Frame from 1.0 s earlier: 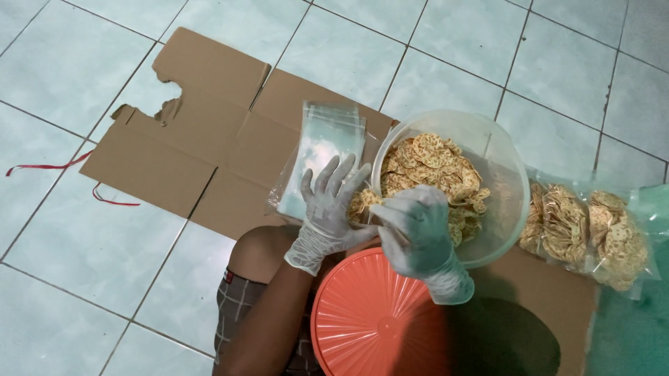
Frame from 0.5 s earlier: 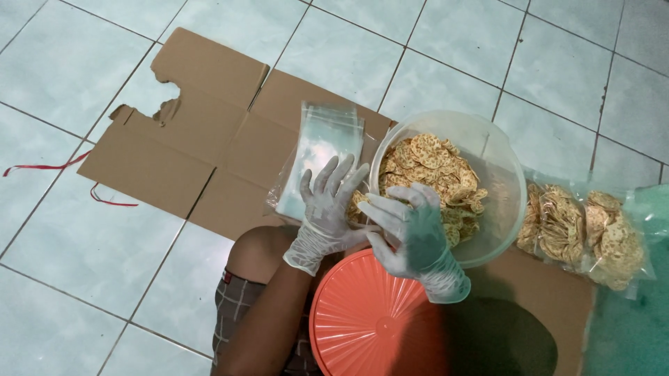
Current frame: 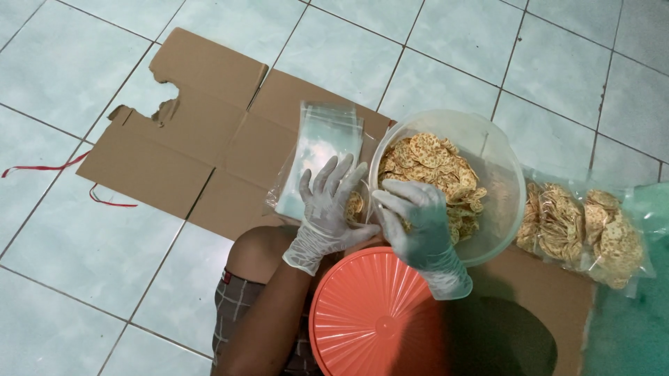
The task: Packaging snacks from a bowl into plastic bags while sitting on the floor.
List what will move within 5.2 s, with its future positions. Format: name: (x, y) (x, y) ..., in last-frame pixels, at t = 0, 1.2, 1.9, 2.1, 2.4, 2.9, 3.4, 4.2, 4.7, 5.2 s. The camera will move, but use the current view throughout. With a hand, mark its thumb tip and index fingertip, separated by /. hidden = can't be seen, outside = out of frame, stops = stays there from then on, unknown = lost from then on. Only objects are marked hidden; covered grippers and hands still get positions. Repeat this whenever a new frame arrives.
handful of golden chips: hidden hidden hidden hidden hidden (403, 223) (413, 201) (359, 203) (354, 206) (354, 206)
right hand: (381, 206)/(372, 195) (381, 235)/(379, 219) (376, 229)/(375, 216) (389, 223)/(387, 212) (381, 224)/(378, 214) (391, 217)/(387, 210) (408, 203)/(404, 194) (367, 224)/(361, 202) (362, 230)/(352, 201) (401, 225)/(391, 212)

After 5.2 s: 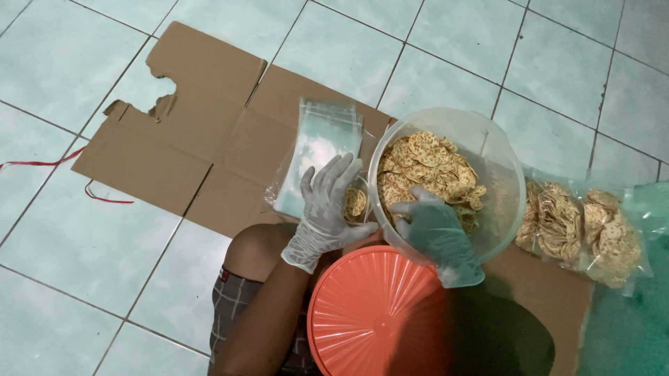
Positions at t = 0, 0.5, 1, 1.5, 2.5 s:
handful of golden chips: hidden hidden (399, 215) (399, 218) (362, 201)
right hand: (401, 222)/(391, 209) (382, 222)/(375, 207) (387, 219)/(381, 205) (391, 217)/(387, 204) (382, 213)/(371, 205)

